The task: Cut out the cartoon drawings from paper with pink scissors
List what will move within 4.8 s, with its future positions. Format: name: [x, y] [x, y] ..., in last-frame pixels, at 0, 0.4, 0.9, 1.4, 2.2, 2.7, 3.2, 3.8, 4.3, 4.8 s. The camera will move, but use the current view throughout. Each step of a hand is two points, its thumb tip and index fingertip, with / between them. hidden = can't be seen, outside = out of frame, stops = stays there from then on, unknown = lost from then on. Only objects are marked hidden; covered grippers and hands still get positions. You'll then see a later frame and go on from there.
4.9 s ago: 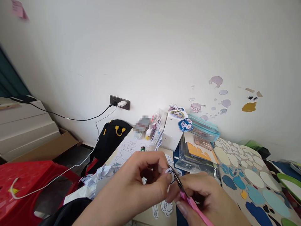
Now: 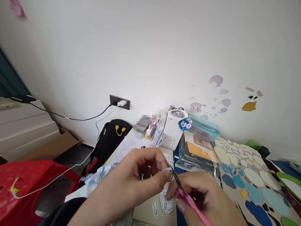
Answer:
pink scissors: [185, 194] [181, 183] [183, 191] [182, 191] [182, 193] [184, 195] [184, 196] stops
small paper cartoon cutout: [168, 172] [171, 158] [170, 164] [170, 166] [168, 167] [167, 170] stops
left hand: [172, 174]/[164, 182] [178, 159]/[173, 167] [178, 163]/[170, 177] [176, 166]/[169, 179] [172, 167]/[166, 176] [174, 170]/[165, 181] [173, 173]/[164, 179] [172, 172]/[162, 177] [181, 171]/[172, 168] [170, 175]/[161, 177]
right hand: [180, 200]/[166, 201] [172, 183]/[174, 196] [173, 206]/[164, 197] [169, 201]/[159, 185] [171, 198]/[169, 208] [174, 198]/[163, 196] [176, 204]/[161, 205] [180, 201]/[165, 202] [181, 203]/[163, 205] [180, 204]/[163, 207]

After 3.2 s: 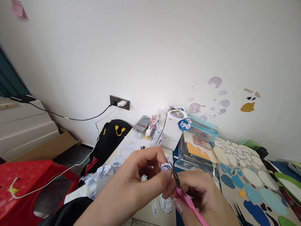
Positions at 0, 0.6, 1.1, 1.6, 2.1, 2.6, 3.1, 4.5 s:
left hand: [172, 170]/[164, 176] [171, 170]/[162, 175] [180, 168]/[172, 166] [169, 173]/[161, 175] [170, 172]/[159, 175] [174, 165]/[166, 176] [181, 171]/[166, 180] [175, 168]/[165, 181]
right hand: [175, 201]/[160, 203] [179, 199]/[164, 200] [180, 201]/[163, 202] [179, 202]/[163, 205] [178, 201]/[162, 204] [178, 202]/[166, 204] [177, 207]/[165, 192] [174, 201]/[168, 210]

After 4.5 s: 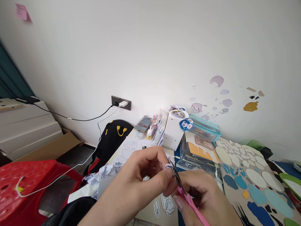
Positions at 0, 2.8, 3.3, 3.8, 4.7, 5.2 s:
left hand: [177, 169]/[167, 181] [174, 162]/[167, 173] [175, 162]/[169, 175] [174, 165]/[168, 177] [173, 168]/[164, 178] [175, 167]/[170, 180]
right hand: [176, 202]/[170, 210] [171, 201]/[159, 190] unknown

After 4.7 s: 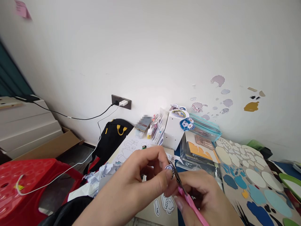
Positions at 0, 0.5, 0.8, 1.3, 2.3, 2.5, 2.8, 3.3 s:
small paper cartoon cutout: [169, 169] [170, 166] [171, 162] [172, 167] [171, 169] stops
left hand: [174, 168]/[165, 178] [176, 167]/[171, 180] [178, 160]/[171, 175] [176, 166]/[170, 181] [178, 167]/[169, 180] [174, 167]/[169, 180] [177, 168]/[169, 182] [176, 170]/[168, 183]
right hand: [176, 197]/[162, 201] [175, 198]/[168, 206] [173, 195]/[171, 199] [171, 198]/[162, 193] [173, 196]/[162, 201] [175, 197]/[164, 200] unknown

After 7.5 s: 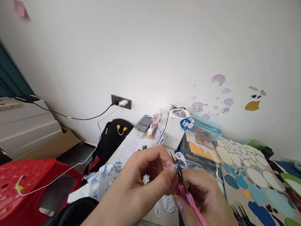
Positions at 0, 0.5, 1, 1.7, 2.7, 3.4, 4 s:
pink scissors: [185, 191] [185, 191] [186, 193] [185, 194] [199, 192] [190, 175] [144, 175]
small paper cartoon cutout: [174, 167] [173, 167] [172, 170] [170, 171] [169, 157] [175, 168] [130, 143]
left hand: [177, 165]/[171, 181] [176, 170]/[171, 185] [176, 168]/[172, 183] [172, 170]/[166, 185] [169, 151]/[167, 169] [176, 164]/[171, 182] [129, 145]/[126, 157]
right hand: [175, 200]/[163, 196] [173, 195]/[164, 199] [176, 199]/[167, 203] [179, 201]/[165, 206] [195, 205]/[185, 192] [180, 169]/[181, 174] [136, 180]/[134, 178]

